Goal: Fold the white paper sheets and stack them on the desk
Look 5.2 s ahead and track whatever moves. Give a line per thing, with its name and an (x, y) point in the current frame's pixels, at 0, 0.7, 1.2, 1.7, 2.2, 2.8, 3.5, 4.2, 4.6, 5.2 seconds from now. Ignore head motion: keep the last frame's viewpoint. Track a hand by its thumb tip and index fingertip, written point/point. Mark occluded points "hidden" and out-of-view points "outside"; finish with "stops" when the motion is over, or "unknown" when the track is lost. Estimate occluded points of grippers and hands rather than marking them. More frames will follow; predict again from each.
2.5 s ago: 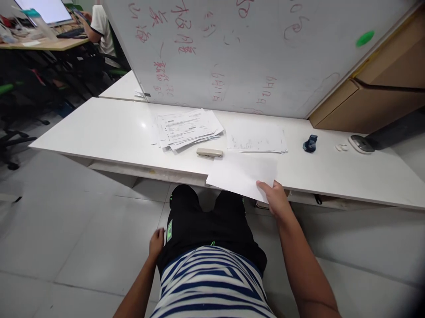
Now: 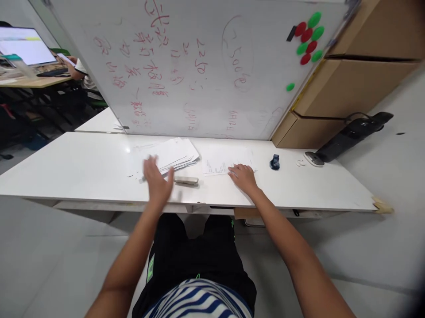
white paper sheets with printed text: (229, 162) (229, 162) (229, 162) (229, 162) (228, 160) (230, 159) (229, 163) (224, 169) (219, 211) (216, 218)
left hand: (175, 171)/(161, 158) (234, 195)/(232, 185) (234, 195)/(232, 184) (233, 195)/(231, 185) (232, 194)/(231, 185) (233, 194)/(231, 185) (231, 192)/(229, 181) (202, 179)/(215, 176) (199, 201)/(206, 202) (207, 216)/(209, 213)
right hand: (231, 173)/(229, 169) (229, 171)/(232, 164) (228, 173)/(231, 165) (228, 174)/(230, 164) (232, 169)/(231, 166) (235, 170)/(234, 171) (229, 173)/(230, 165) (235, 189)/(229, 185) (230, 230)/(223, 226) (248, 215)/(250, 206)

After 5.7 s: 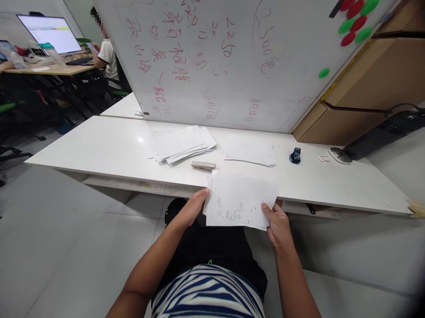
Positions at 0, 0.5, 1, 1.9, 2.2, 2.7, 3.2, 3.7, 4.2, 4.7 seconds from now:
white paper sheets with printed text: (240, 199) (248, 198) (255, 178) (225, 169) (227, 171) (236, 183) (242, 197) (233, 191) (226, 188) (223, 187)
left hand: (211, 189)/(219, 192) (217, 191)/(213, 198) (221, 181)/(218, 169) (209, 168)/(208, 167) (212, 172)/(212, 173) (214, 173)/(210, 166) (215, 149)/(216, 151) (216, 152)/(215, 150) stops
right hand: (263, 204)/(263, 199) (271, 205)/(271, 199) (277, 185)/(278, 180) (235, 174)/(234, 172) (235, 175)/(234, 174) (247, 199)/(249, 194) (256, 205)/(252, 201) (245, 195)/(242, 193) (236, 192)/(234, 190) (233, 191)/(232, 189)

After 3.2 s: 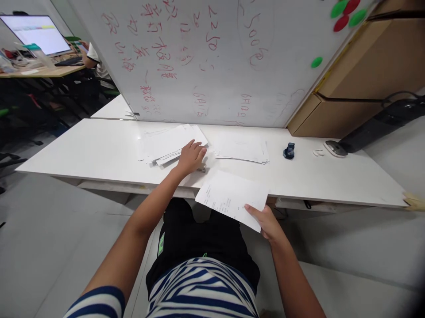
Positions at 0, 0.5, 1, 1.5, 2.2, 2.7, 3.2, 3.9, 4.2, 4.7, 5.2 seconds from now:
white paper sheets with printed text: (232, 197) (224, 191) (218, 189) (216, 189) (214, 190) (215, 189) (216, 186) (216, 184) (235, 185) (260, 196) (260, 193)
left hand: (204, 149)/(206, 151) (206, 152)/(206, 149) (207, 154)/(207, 150) (208, 154)/(207, 151) (195, 140)/(201, 143) (195, 147)/(200, 152) (205, 158)/(204, 157) (202, 155)/(202, 155) (173, 173)/(178, 168) (174, 194)/(169, 184) (176, 193)/(169, 185)
right hand: (246, 205)/(244, 200) (235, 196)/(234, 192) (226, 192)/(226, 189) (223, 191)/(224, 189) (223, 191)/(224, 187) (223, 190)/(224, 187) (224, 188)/(224, 185) (223, 190)/(224, 186) (243, 193)/(245, 189) (265, 203)/(268, 200) (266, 200)/(270, 197)

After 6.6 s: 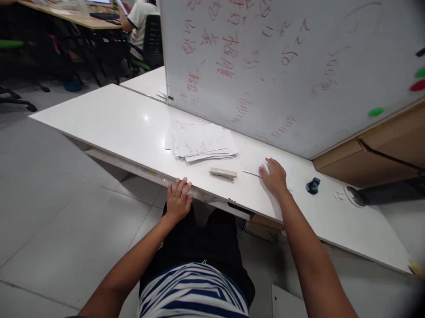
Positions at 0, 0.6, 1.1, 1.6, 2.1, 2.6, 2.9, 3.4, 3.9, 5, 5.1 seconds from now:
white paper sheets with faint print: (267, 168) (267, 168) (267, 168) (267, 168) (267, 168) (267, 168) (267, 168) (267, 168) (274, 169) (277, 168) (279, 169)
left hand: (190, 194)/(191, 183) (190, 184)/(191, 180) (245, 196)/(244, 189) (264, 192)/(259, 178) (261, 191)/(258, 181) (261, 190)/(258, 180) (261, 190)/(258, 180) (261, 190)/(258, 180) (266, 188)/(260, 173) (263, 191)/(265, 179) (263, 191)/(264, 181)
right hand: (262, 166)/(264, 158) (258, 173)/(260, 166) (257, 173)/(260, 167) (259, 173)/(261, 167) (261, 172)/(262, 167) (258, 172)/(264, 165) (259, 171)/(265, 165) (260, 171)/(265, 166) (259, 170)/(264, 165) (269, 172)/(263, 169) (271, 169)/(264, 170)

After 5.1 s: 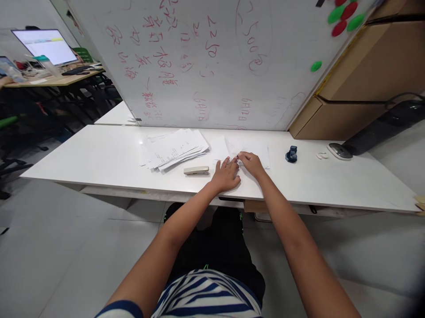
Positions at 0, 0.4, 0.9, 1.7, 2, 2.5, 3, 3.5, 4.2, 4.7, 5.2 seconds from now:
white paper sheets with faint print: (246, 152) (243, 146) (219, 202) (223, 210) (226, 208) (213, 168) (210, 176) (214, 176) (244, 199) (234, 191) (216, 187)
left hand: (238, 178)/(239, 168) (239, 175)/(240, 165) (205, 207)/(210, 211) (197, 212)/(202, 214) (206, 216)/(208, 212) (194, 177)/(195, 170) (189, 173)/(192, 170) (198, 173)/(199, 168) (200, 164)/(203, 157) (205, 161)/(205, 155) (207, 165)/(205, 154)
right hand: (240, 155)/(236, 157) (245, 153)/(243, 154) (229, 223)/(233, 212) (249, 216)/(250, 217) (247, 215)/(248, 208) (230, 177)/(237, 167) (234, 178)/(231, 164) (227, 176)/(224, 165) (258, 204)/(260, 203) (246, 196)/(248, 194) (229, 190)/(231, 187)

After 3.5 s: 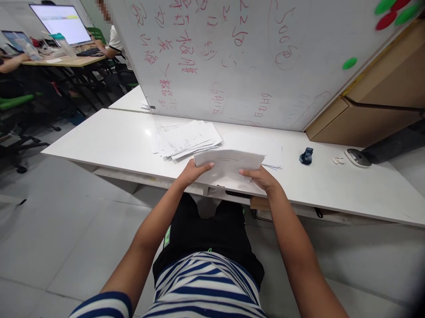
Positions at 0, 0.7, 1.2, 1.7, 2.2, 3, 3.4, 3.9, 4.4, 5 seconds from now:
white paper sheets with faint print: (230, 169) (255, 194) (246, 185) (229, 179) (231, 180) (231, 180) (231, 180) (231, 180) (230, 181) (248, 196)
left hand: (213, 164)/(212, 159) (215, 156)/(217, 149) (218, 154)/(217, 148) (220, 157)/(219, 146) (223, 157)/(221, 150) (223, 157)/(221, 152) (224, 157)/(221, 152) (224, 159)/(223, 150) (224, 159)/(224, 152) (223, 153)/(222, 151)
right hand: (241, 170)/(238, 159) (268, 200)/(269, 199) (258, 191)/(259, 190) (241, 184)/(241, 182) (242, 185)/(242, 182) (241, 186)/(242, 183) (242, 186)/(242, 184) (241, 186)/(242, 184) (241, 186)/(242, 185) (261, 201)/(262, 196)

